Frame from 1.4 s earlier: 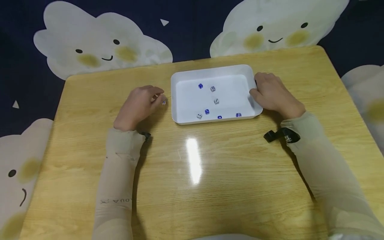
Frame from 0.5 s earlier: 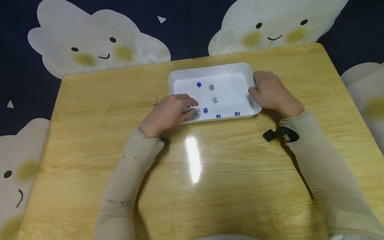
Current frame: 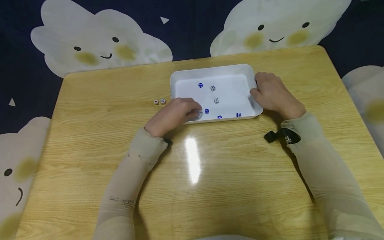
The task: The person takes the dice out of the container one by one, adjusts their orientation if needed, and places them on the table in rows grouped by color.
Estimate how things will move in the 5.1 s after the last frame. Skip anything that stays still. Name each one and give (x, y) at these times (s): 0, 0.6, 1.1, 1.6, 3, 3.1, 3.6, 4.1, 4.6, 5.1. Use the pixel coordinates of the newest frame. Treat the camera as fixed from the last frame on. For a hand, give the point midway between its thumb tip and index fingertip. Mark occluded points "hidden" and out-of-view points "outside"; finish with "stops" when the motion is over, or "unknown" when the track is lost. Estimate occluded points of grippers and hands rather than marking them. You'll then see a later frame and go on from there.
left hand: (201, 114) (202, 117) (202, 119) (200, 116) (198, 114) (197, 113) (194, 109) (190, 107) (188, 106) (185, 105)

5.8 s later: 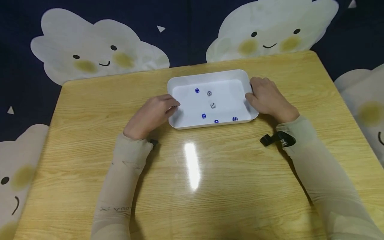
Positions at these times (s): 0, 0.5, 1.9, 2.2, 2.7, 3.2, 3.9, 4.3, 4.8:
white die: hidden hidden (155, 99) (151, 100) (145, 102) (144, 104) (146, 108) stops
left hand: (179, 108) (171, 102) (160, 101) (156, 101) (152, 104) (149, 105) (150, 108) (151, 107) (151, 98)

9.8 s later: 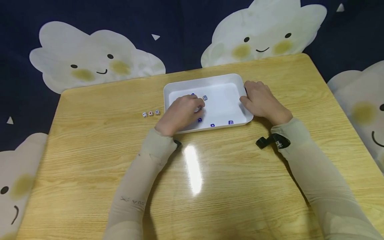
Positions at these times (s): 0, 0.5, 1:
left hand: (204, 109) (198, 109) (191, 110)

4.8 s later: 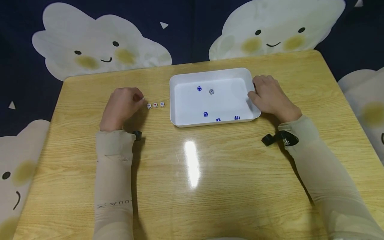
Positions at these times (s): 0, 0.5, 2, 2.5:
left hand: (145, 100) (144, 103) (144, 100) (151, 92)

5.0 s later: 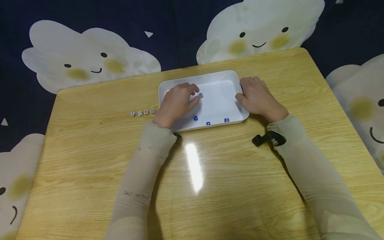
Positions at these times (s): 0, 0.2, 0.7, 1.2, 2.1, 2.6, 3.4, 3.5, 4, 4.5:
white die: (201, 95) (201, 95) (201, 95) (200, 97) (199, 98) (198, 100) (198, 100) (198, 99) (194, 101) (188, 103)
left hand: (200, 95) (202, 95) (205, 95) (205, 97) (204, 99) (204, 100) (203, 100) (203, 100) (198, 100) (192, 102)

